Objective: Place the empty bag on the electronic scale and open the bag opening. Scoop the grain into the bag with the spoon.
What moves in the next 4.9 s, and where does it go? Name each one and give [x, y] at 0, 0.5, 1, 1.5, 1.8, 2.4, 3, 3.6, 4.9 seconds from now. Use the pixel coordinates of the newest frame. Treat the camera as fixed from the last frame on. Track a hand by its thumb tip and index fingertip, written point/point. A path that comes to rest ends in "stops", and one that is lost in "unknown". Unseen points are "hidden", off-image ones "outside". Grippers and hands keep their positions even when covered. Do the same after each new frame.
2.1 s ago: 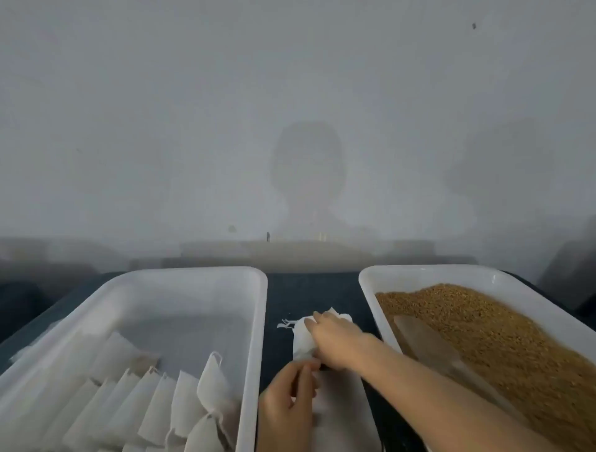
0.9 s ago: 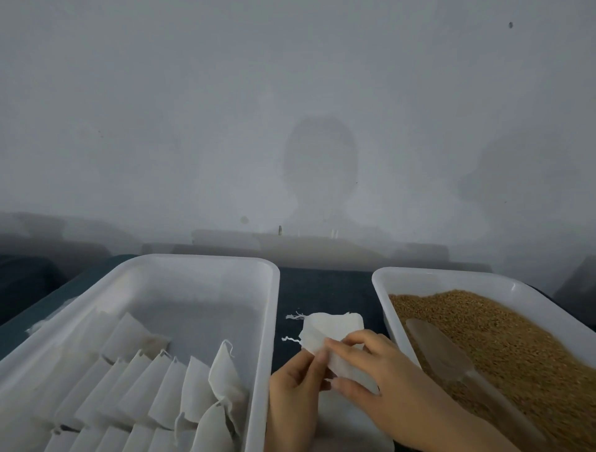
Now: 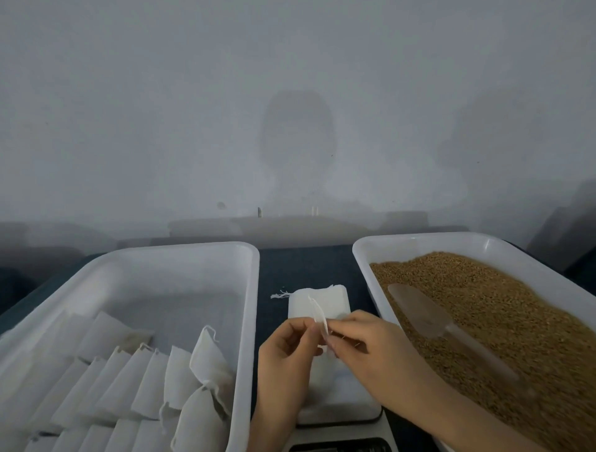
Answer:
white drawstring bag: [321, 354] [312, 328] [333, 354] [337, 356] [342, 358] [333, 363] [325, 351] stops
clear plastic scoop: [438, 322] [438, 322] [438, 322] [438, 322] [438, 322] [438, 322] [461, 300] [464, 306] [441, 299]
left hand: [318, 326]/[327, 329] [320, 338]/[328, 348] [330, 341]/[325, 326] [310, 338]/[303, 323] [375, 372]/[328, 311] [363, 377]/[343, 333] [355, 371]/[325, 318] [358, 370]/[327, 318] [353, 369]/[325, 315]
right hand: [323, 330]/[311, 326] [344, 331]/[333, 334] [337, 345]/[328, 356] [354, 337]/[346, 356] [345, 352]/[347, 375] [416, 311]/[411, 307] [478, 305]/[498, 309] [471, 314]/[478, 309] [477, 320]/[467, 301]

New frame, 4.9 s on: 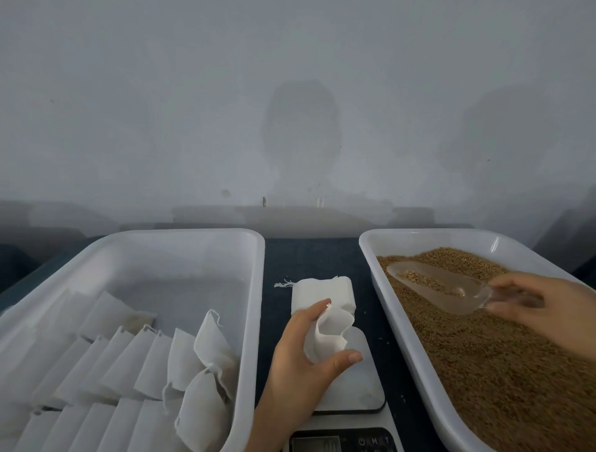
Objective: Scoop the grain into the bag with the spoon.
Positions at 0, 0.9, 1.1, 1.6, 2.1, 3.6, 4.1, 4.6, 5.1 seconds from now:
white drawstring bag: [331, 336] [320, 333] [317, 336] [321, 334] [342, 332] [332, 328] stops
clear plastic scoop: [453, 291] [399, 315] [390, 320] [387, 307] [408, 298] [416, 268] [442, 299] [428, 310] [426, 303]
left hand: [359, 357]/[332, 303] [355, 349]/[329, 295] [354, 349]/[331, 299] [360, 348]/[344, 306] [379, 347]/[359, 304] [364, 332]/[337, 289] [361, 335]/[337, 297] [359, 333]/[336, 292] [363, 336]/[339, 292]
right hand: [487, 314]/[478, 295] [433, 315]/[414, 295] [423, 305]/[402, 291] [413, 289]/[397, 269] [418, 279]/[400, 262] [439, 269]/[444, 265] [455, 305]/[464, 311] [449, 313]/[450, 320] [445, 310]/[437, 316]

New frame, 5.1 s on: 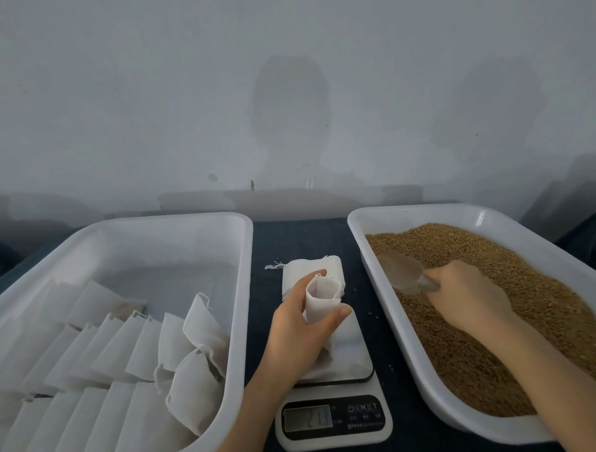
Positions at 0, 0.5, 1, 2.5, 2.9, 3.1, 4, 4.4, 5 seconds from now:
clear plastic scoop: [408, 275] [437, 272] [450, 293] [369, 259] [363, 252] [397, 209] [402, 277] [398, 257] [398, 257]
left hand: [349, 310]/[326, 269] [343, 303]/[325, 270] [345, 306]/[324, 270] [351, 306]/[330, 271] [348, 302]/[330, 270] [335, 293]/[327, 264] [310, 284]/[322, 265] [303, 287]/[310, 259] [297, 292]/[299, 294]
right hand: [430, 282]/[423, 289] [467, 285]/[457, 281] [485, 307]/[470, 293] [421, 229]/[377, 223] [439, 224]/[394, 217] [439, 233]/[435, 217] [401, 274]/[409, 275] [313, 306]/[314, 299] [327, 289]/[321, 276]

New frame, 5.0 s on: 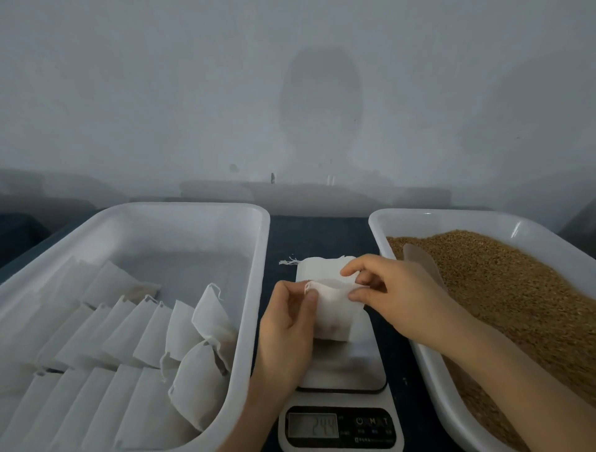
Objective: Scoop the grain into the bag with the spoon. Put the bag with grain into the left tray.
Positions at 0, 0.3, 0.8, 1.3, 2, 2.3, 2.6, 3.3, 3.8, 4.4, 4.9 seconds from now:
white drawstring bag: [333, 309] [336, 316] [335, 321] [332, 322] [332, 322] [332, 322] [333, 322] [333, 336] [169, 242] [141, 288] [133, 283]
left hand: [311, 291]/[313, 294] [310, 295]/[311, 295] [319, 303]/[321, 311] [309, 297]/[319, 301] [306, 296]/[317, 300] [307, 296]/[318, 300] [322, 301]/[323, 298] [325, 302]/[306, 318] [159, 233]/[151, 247] [128, 300]/[122, 298] [130, 251]/[120, 231]
right hand: [343, 291]/[338, 277] [349, 288]/[346, 291] [348, 297]/[342, 295] [345, 298]/[341, 294] [346, 297]/[340, 292] [344, 298]/[340, 294] [346, 298]/[340, 294] [345, 310]/[333, 301] [342, 285]/[339, 283] [333, 298]/[329, 295] [367, 267]/[353, 263]

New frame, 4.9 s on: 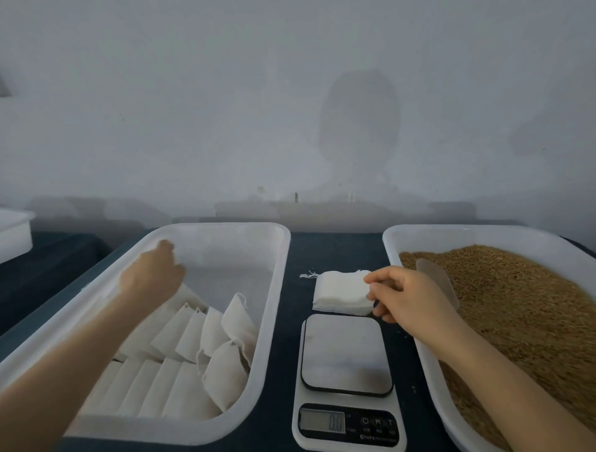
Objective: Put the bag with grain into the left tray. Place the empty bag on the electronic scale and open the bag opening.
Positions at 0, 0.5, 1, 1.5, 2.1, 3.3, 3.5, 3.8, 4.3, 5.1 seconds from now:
white drawstring bag: [342, 287] [353, 286] [351, 284] [339, 266] [332, 307] [319, 321] [337, 316] [346, 318] [347, 318] [338, 338]
left hand: [175, 265]/[167, 249] [337, 299]/[333, 289] [328, 275]/[327, 283] [326, 271]/[331, 275] [327, 316]/[309, 302] [348, 328]/[339, 327] [336, 322]/[324, 304] [321, 322]/[327, 333] [363, 342]/[323, 293] [373, 372]/[341, 313]
right hand: [373, 280]/[360, 277] [322, 368]/[317, 338] [332, 421]/[339, 372] [358, 301]/[357, 282] [356, 297]/[367, 262] [338, 319]/[321, 316] [347, 313]/[334, 318] [351, 318]/[343, 319] [361, 318]/[352, 320] [340, 325]/[330, 325]

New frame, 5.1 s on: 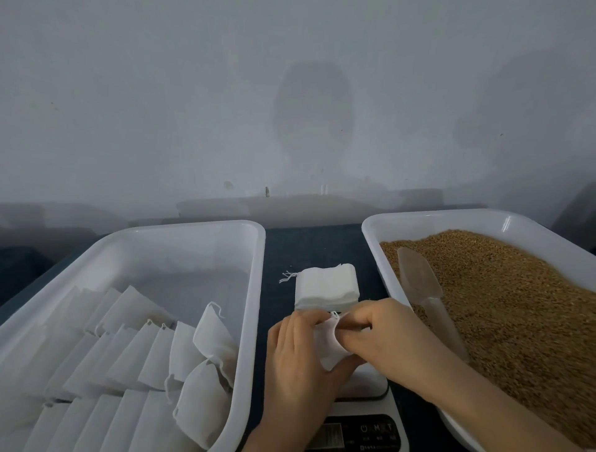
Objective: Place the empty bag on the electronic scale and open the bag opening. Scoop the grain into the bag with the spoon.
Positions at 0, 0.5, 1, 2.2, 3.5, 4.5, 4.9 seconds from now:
white drawstring bag: [329, 343] [328, 333] [319, 328] [320, 331] [331, 326] [325, 335] [325, 318]
clear plastic scoop: [425, 289] [425, 289] [423, 289] [448, 303] [413, 300] [392, 298] [389, 285]
left hand: [368, 374]/[330, 315] [361, 350]/[324, 312] [350, 342]/[314, 307] [349, 340]/[319, 307] [356, 340]/[332, 291] [357, 347]/[340, 297] [357, 326]/[336, 281]
right hand: [330, 328]/[319, 329] [368, 280]/[360, 288] [415, 301]/[439, 312] [423, 314]/[445, 322] [466, 315]/[438, 283] [420, 279]/[401, 256] [415, 264]/[398, 241]

